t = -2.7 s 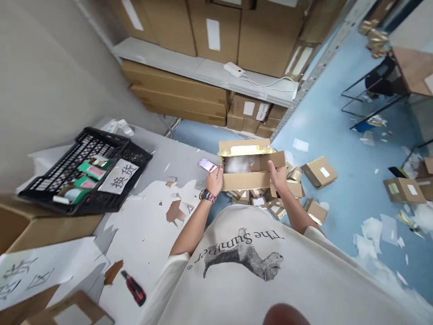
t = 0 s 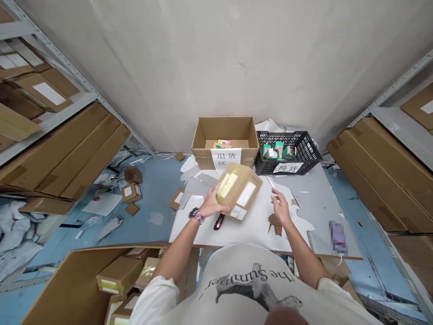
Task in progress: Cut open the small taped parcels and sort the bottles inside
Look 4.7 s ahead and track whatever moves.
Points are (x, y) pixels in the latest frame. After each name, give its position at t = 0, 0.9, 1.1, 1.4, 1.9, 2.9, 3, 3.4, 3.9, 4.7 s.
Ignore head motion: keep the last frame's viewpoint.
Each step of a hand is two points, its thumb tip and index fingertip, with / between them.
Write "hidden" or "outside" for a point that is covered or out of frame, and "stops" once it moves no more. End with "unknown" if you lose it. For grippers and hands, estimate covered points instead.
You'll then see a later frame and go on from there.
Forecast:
red and black utility knife: (220, 220) (225, 212) (226, 210) (280, 207) (272, 207) (257, 208) (256, 208) (258, 209) (294, 207) (296, 209)
right hand: (273, 195)/(271, 190) (283, 214)/(282, 203) (286, 213)/(283, 206) (280, 203)/(276, 199) unknown

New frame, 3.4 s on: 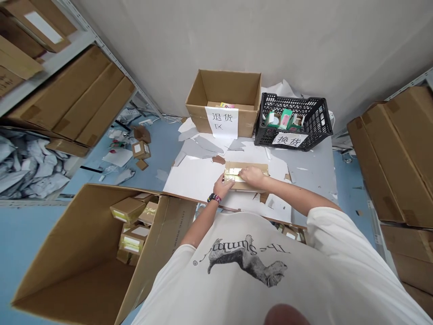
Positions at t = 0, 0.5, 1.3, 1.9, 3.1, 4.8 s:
red and black utility knife: (240, 174) (279, 179) (281, 182) (296, 181) (276, 183) (274, 183)
left hand: (234, 181)/(229, 174) (234, 180)/(229, 173) (233, 178)/(231, 171) (248, 175)/(251, 161) (253, 172)/(259, 164) (251, 191)/(257, 178)
right hand: (244, 177)/(240, 174) (284, 182)/(278, 181) (285, 186)/(277, 180) (297, 184)/(294, 176) (280, 188)/(273, 177) (280, 184)/(275, 184)

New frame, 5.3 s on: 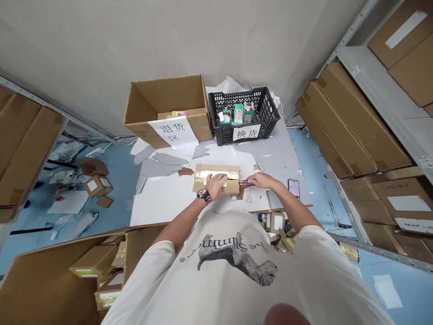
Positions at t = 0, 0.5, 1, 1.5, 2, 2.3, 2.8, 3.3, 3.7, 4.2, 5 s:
small yellow-taped cardboard parcel: (216, 180) (216, 177) (227, 176) (231, 180) (231, 181) stops
red and black utility knife: (248, 182) (225, 185) (202, 187) (201, 194) (200, 195) (200, 199) (198, 200) (201, 205) (204, 204) (190, 212) (199, 209)
left hand: (225, 193)/(230, 180) (232, 185)/(227, 173) (199, 187)/(201, 190) (201, 195)/(203, 194) (201, 197)/(201, 199) (201, 200)/(200, 203) (198, 202)/(198, 204) (202, 205)/(205, 207) (204, 204)/(205, 207) (186, 212)/(194, 216) (199, 214)/(199, 205)

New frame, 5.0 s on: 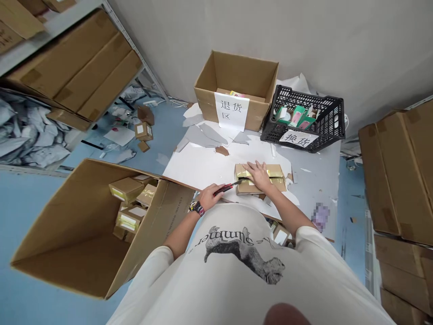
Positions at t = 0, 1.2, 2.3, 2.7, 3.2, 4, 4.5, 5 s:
small yellow-taped cardboard parcel: (260, 179) (259, 181) (260, 156) (254, 173) stops
red and black utility knife: (224, 189) (216, 169) (208, 174) (208, 174) (207, 172) (251, 170) (258, 172) (287, 181)
left hand: (223, 192)/(225, 185) (213, 173)/(214, 166) (234, 173)/(236, 161) (222, 178)/(222, 170) (216, 170)/(212, 175) (238, 178)/(237, 160) stops
right hand: (247, 176)/(242, 165) (253, 172)/(250, 163) (282, 176)/(282, 167) (278, 181)/(270, 180) (281, 183)/(278, 178) (252, 177)/(248, 170) (255, 177)/(253, 173) (290, 186)/(284, 184)

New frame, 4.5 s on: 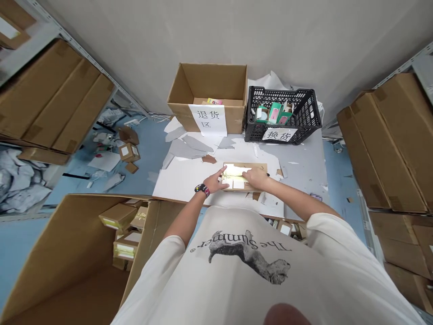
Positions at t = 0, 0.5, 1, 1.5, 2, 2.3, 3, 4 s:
red and black utility knife: (246, 175) (275, 179) (278, 182) (291, 183) (277, 188) (276, 185) (272, 183) (276, 185)
left hand: (228, 187)/(224, 168) (228, 186)/(225, 168) (228, 185)/(225, 167) (230, 182)/(229, 165) (253, 178)/(259, 165) (254, 175)/(258, 166) (253, 174)/(257, 166) (259, 174)/(262, 169)
right hand: (245, 181)/(243, 177) (280, 183)/(275, 181) (278, 183)/(274, 180) (290, 187)/(288, 183) (277, 193)/(275, 183) (276, 189)/(273, 180) (271, 188)/(269, 178) (275, 190)/(273, 180)

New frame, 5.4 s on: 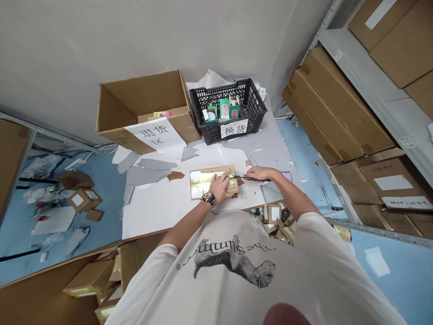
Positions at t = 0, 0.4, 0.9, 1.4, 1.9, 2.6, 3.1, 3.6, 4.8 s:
small yellow-taped cardboard parcel: (213, 182) (214, 182) (214, 182) (213, 182) (216, 182) (222, 183) stops
red and black utility knife: (252, 178) (252, 180) (253, 181) (250, 179) (192, 187) (190, 197) (187, 199) (190, 206) (185, 204)
left hand: (233, 194)/(232, 180) (234, 194)/(233, 181) (234, 193)/(233, 181) (234, 193)/(230, 176) (192, 187)/(194, 183) (188, 199)/(191, 195) (186, 203)/(191, 199) (192, 207)/(197, 203) (186, 210)/(189, 199)
right hand: (245, 177)/(250, 182) (243, 178)/(248, 183) (244, 179)/(248, 183) (249, 177)/(251, 181) (210, 191)/(205, 182) (210, 203)/(204, 188) (208, 201)/(203, 188) (206, 195)/(207, 194) (205, 186)/(201, 182)

